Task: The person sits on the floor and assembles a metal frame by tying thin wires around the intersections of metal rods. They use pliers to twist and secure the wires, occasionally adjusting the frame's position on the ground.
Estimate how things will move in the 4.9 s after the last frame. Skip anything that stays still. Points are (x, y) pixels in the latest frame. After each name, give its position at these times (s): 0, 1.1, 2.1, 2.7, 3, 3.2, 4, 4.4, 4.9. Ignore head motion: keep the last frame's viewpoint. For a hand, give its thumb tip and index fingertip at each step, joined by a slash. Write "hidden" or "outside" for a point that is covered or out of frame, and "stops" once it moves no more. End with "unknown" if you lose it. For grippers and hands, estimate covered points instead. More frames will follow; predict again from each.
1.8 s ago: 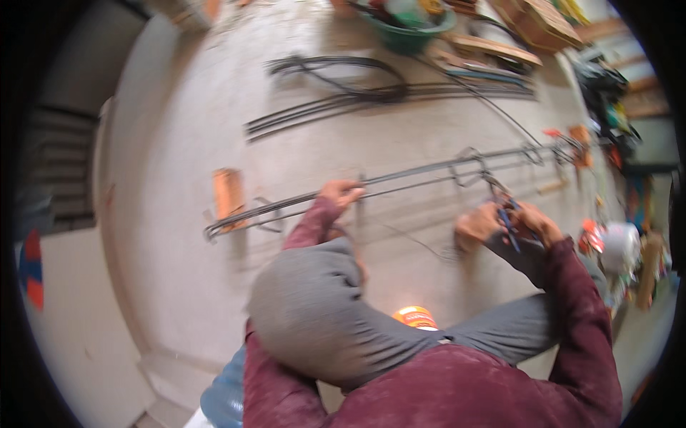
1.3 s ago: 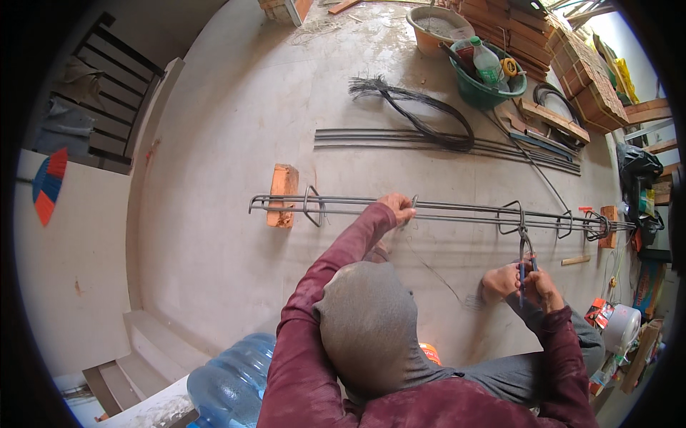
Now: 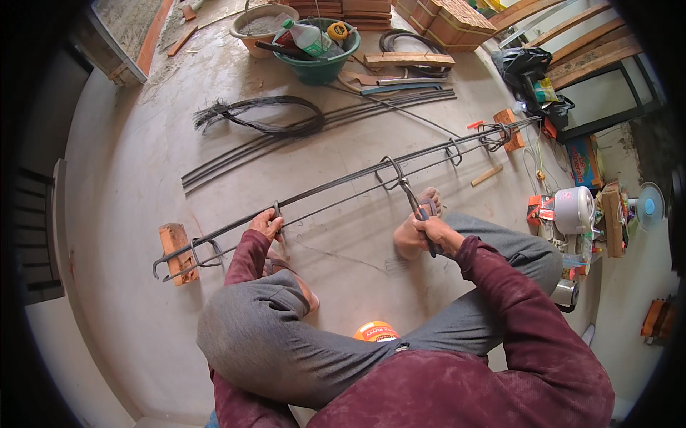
blue-handled pliers: (418, 210) (421, 213) (420, 217) (418, 218) (423, 214) (420, 214) (402, 232) (383, 227) (375, 233)
twisted tie wire: (401, 179) (409, 176) (408, 180) (405, 181) (410, 178) (407, 177) (385, 193) hidden hidden
right hand: (413, 221)/(417, 231) (412, 219)/(425, 214) (414, 225)/(411, 224) (416, 229)/(416, 224) (420, 221)/(422, 220) (417, 219)/(419, 220) (417, 247)/(418, 245) (397, 243)/(398, 232) (312, 238)/(311, 230)

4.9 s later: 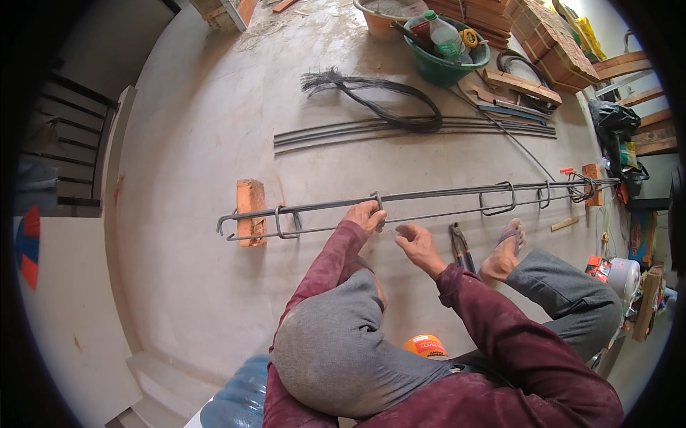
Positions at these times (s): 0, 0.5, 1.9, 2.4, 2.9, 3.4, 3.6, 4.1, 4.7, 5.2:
left hand: (384, 213)/(379, 219) (382, 222)/(375, 220) (365, 233)/(342, 202) (370, 226)/(369, 220) (364, 221)/(364, 219) (377, 225)/(372, 217) (378, 226)/(370, 220) (380, 224)/(368, 191) (381, 223)/(358, 191) (381, 226)/(373, 209)
right hand: (398, 238)/(398, 230) (381, 225)/(375, 228) (378, 227)/(373, 228) (377, 228)/(371, 227) (376, 230)/(371, 229) (376, 228)/(372, 229) (382, 232)/(380, 230) (379, 222)/(377, 220) (368, 212)/(371, 210) (390, 192)/(390, 193)

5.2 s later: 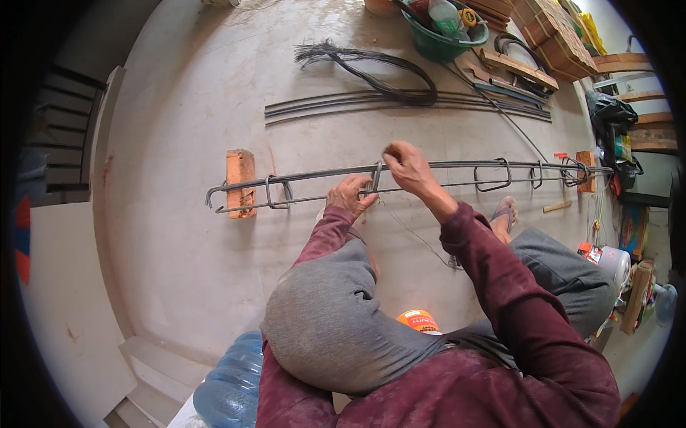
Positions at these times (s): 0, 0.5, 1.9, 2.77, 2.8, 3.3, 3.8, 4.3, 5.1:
long thin tie wire: (413, 233) (413, 233) hidden (396, 210) (399, 206) (431, 192) (478, 161) (468, 154) (480, 188)
left hand: (376, 197)/(368, 180) (373, 195)/(365, 191) (372, 193)/(364, 186) (370, 196)/(362, 186) (370, 196)/(362, 185) (376, 188)/(361, 157) (465, 179)/(451, 193) (452, 162)/(448, 167) (455, 186)/(461, 215)
right hand: (386, 161)/(386, 162) (396, 187)/(388, 181) (424, 238)/(416, 219) (411, 234)/(415, 231) (416, 231)/(419, 228) (456, 212)/(461, 215) (557, 119)/(545, 133) (558, 109)/(547, 116) (516, 191)/(519, 182)

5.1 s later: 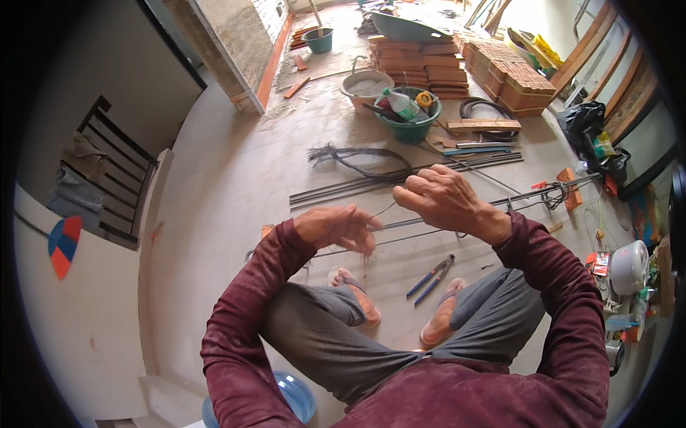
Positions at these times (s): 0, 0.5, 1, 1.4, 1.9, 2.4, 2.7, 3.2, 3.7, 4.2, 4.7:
long thin tie wire: (386, 209) (405, 203) (370, 211) (389, 210) (390, 200) (359, 237) (374, 262) (389, 287) (376, 279) (375, 273) (372, 273)
left hand: (355, 205)/(379, 227) (370, 237)/(375, 239) (349, 205)/(353, 202) (314, 177)/(308, 162) (324, 166)/(334, 165) (315, 200)/(325, 189) (354, 262)/(354, 240) (371, 257)/(369, 232) (368, 258)/(363, 231) (368, 255)/(343, 232) (369, 256)/(364, 243)
right hand: (409, 203)/(404, 196) (448, 187)/(439, 179) (439, 249)/(434, 254) (443, 235)/(441, 233) (426, 231)/(426, 231) (400, 271)/(395, 278) (417, 314)/(419, 321) (411, 309)/(413, 316) (388, 300)/(385, 306) (384, 293)/(381, 297) (382, 290)/(383, 291)

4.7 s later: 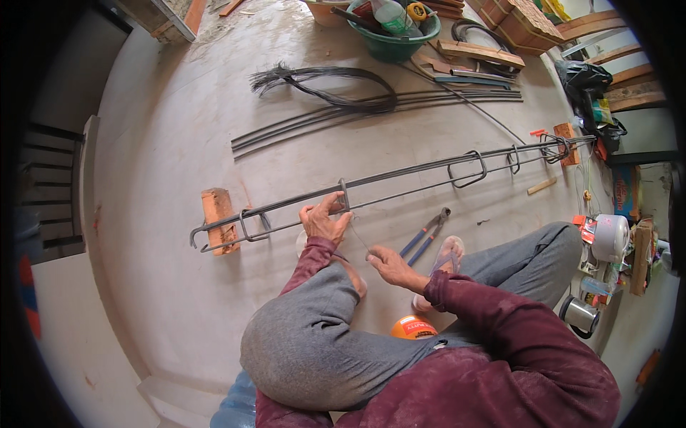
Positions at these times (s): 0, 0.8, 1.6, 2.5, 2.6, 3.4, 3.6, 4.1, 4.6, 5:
long thin tie wire: (357, 235) (364, 194) (367, 201) (355, 215) (355, 215) (365, 247) (364, 245) (365, 238) (389, 219) (372, 225)
left hand: (351, 215)/(343, 196) (353, 209)/(352, 201) (355, 209)/(358, 203) (353, 210)/(350, 204) (352, 210)/(349, 204) (352, 219)/(351, 211) (351, 217)/(349, 207) (351, 217)/(350, 192) (352, 212)/(357, 192) (356, 215)/(356, 195)
right hand: (370, 256)/(370, 255) (380, 180)/(387, 178) (397, 181)/(397, 178) (360, 224)/(356, 209) (357, 225)/(354, 212) (352, 222)/(351, 228) (354, 214)/(364, 217) (359, 220)/(364, 219) (363, 204)/(357, 212) (358, 215)/(356, 210)

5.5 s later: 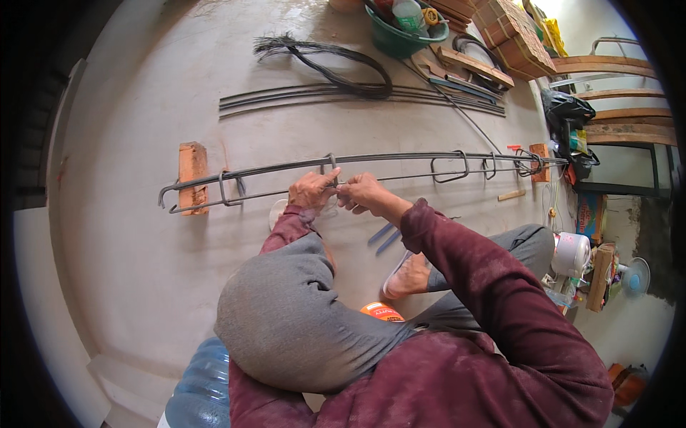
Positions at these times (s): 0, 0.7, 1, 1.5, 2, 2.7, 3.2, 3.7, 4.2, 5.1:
blue-handled pliers: (387, 234) (418, 229) (403, 229) (375, 213) (373, 211) (369, 227) (375, 181) (363, 157) (368, 217) (382, 192)
long thin tie wire: (330, 209) (336, 217) (336, 217) (336, 217) (336, 217) (377, 180) (343, 162) (325, 156) (357, 212) (371, 202)
right hand: (337, 186)/(340, 198) (406, 238)/(424, 229) (421, 246)/(411, 232) (399, 236)/(387, 209) (395, 229)/(396, 218) (379, 238)/(368, 244) (410, 178)/(401, 163) (378, 133)/(378, 130) (383, 238)/(380, 241) (401, 210)/(391, 189)

